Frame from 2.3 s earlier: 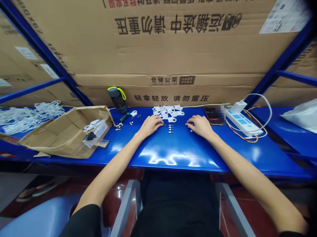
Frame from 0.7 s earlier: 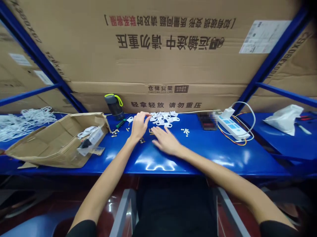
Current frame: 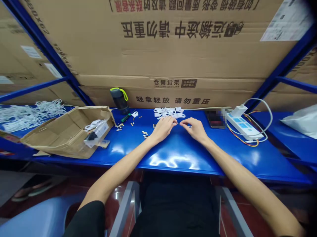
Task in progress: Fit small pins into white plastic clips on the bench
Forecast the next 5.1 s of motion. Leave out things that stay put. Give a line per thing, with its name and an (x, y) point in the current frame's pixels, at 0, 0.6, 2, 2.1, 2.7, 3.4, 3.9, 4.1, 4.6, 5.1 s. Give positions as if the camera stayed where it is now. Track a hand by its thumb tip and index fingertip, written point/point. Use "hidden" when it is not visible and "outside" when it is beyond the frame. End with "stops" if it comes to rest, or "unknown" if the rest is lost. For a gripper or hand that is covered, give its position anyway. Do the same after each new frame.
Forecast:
right hand: (181, 123)/(180, 125) (181, 123)/(179, 125) (184, 123)/(183, 124) (188, 122)/(187, 123) (187, 126)/(187, 127) (181, 123)/(180, 123) (180, 124)/(181, 123) (180, 125)/(181, 123) (179, 126)/(180, 124) (178, 128)/(178, 125)

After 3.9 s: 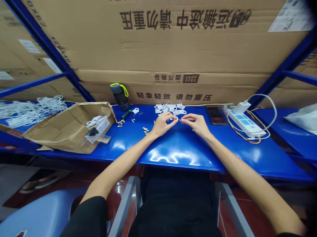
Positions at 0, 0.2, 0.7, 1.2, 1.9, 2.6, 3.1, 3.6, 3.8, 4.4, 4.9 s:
small brass pin: (179, 120) (179, 120) (179, 121) (179, 122) (178, 131) stops
small white plastic ring: (181, 120) (180, 120) (180, 121) (179, 122) (177, 131) stops
left hand: (178, 121)/(177, 121) (179, 120)/(178, 120) (179, 121)/(178, 121) (179, 122)/(178, 123) (177, 123)/(176, 124) (166, 116)/(165, 118) (163, 120)/(162, 121) (162, 121)/(161, 122) (162, 122)/(163, 123) (165, 124)/(166, 125) (166, 124)/(167, 125)
right hand: (181, 120)/(182, 120) (181, 121)/(182, 120) (180, 122)/(181, 120) (179, 124)/(179, 121) (179, 131)/(179, 131) (179, 132)/(179, 133) (181, 127)/(180, 128) (194, 118)/(192, 120) (193, 118)/(191, 120) (191, 119)/(188, 121) (191, 120)/(188, 121)

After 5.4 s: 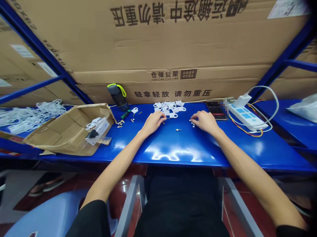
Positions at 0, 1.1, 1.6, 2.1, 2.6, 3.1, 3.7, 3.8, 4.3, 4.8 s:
small brass pin: (164, 122) (173, 119) (174, 120) (175, 119) (175, 120) (175, 120) (176, 120) (176, 121) (175, 120) hidden
small white plastic ring: (191, 120) (181, 119) (180, 120) (177, 120) (177, 120) (176, 121) (178, 120) (177, 121) (176, 121) hidden
left hand: (166, 118)/(166, 120) (171, 120)/(170, 120) (171, 120)/(171, 120) (172, 120)/(172, 120) (173, 120)/(173, 120) (173, 120)/(172, 120) (174, 121)/(173, 121) (174, 121)/(173, 121) (174, 120)/(173, 120) (167, 115)/(167, 115)
right hand: (192, 119)/(191, 121) (181, 119)/(180, 118) (179, 120)/(178, 118) (178, 119)/(178, 119) (177, 120)/(178, 120) (176, 122)/(176, 121) (178, 119)/(177, 119) (177, 120)/(177, 120) (177, 120)/(176, 117) (179, 121)/(176, 120)

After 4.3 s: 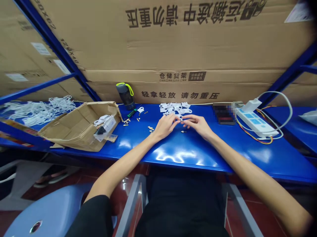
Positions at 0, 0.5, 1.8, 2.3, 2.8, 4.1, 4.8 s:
left hand: (180, 121)/(178, 122) (173, 116)/(173, 116) (172, 120)/(172, 121) (173, 120)/(173, 121) (173, 119)/(174, 119) (172, 119)/(172, 119) (175, 121)/(175, 122)
right hand: (183, 122)/(182, 119) (185, 122)/(182, 121) (188, 121)/(184, 121) (188, 122)/(184, 122) (188, 123)/(184, 123) (181, 126)/(175, 127) (187, 122)/(186, 123)

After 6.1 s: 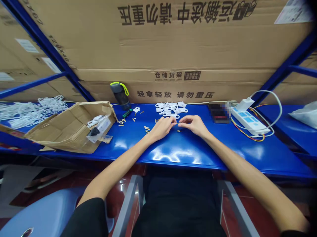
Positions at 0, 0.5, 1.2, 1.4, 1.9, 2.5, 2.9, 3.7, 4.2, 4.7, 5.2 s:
small brass pin: (177, 123) (177, 124) (177, 120) (177, 121) (177, 122) (178, 121) (177, 122) (179, 131) stops
small brass pin: hidden hidden hidden hidden hidden hidden hidden hidden (164, 122) (168, 124) (171, 125)
small white plastic ring: (178, 124) (178, 124) (179, 120) (178, 121) (178, 122) (178, 122) (177, 122) (178, 131) stops
left hand: (176, 124)/(176, 124) (176, 123)/(176, 124) (175, 120)/(175, 121) (175, 120)/(175, 122) (176, 121)/(176, 123) (177, 122)/(176, 123) (177, 122)/(175, 123) (164, 119)/(166, 120) (163, 121)/(163, 122) (167, 123)/(166, 124) (170, 123)/(169, 125)
right hand: (178, 125)/(179, 123) (178, 124)/(178, 125) (179, 122)/(179, 121) (179, 122)/(179, 122) (179, 123)/(178, 125) (179, 122)/(177, 123) (179, 122)/(178, 123) (180, 128)/(180, 129) (196, 118)/(193, 120) (196, 120)/(195, 122) (194, 120)/(194, 122)

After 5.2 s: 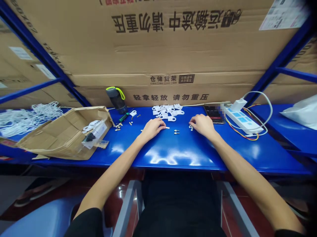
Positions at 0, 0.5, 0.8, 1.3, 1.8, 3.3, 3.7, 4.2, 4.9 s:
small brass pin: (167, 128) (172, 123) (173, 123) stops
small white plastic ring: (190, 123) (179, 121) (175, 124) stops
left hand: (167, 126)/(166, 128) (170, 123)/(170, 124) (172, 124)/(172, 124) stops
right hand: (191, 122)/(191, 124) (180, 122)/(180, 122) (175, 125)/(175, 125) (175, 124)/(176, 124) (177, 121)/(176, 121) (177, 124)/(175, 123) stops

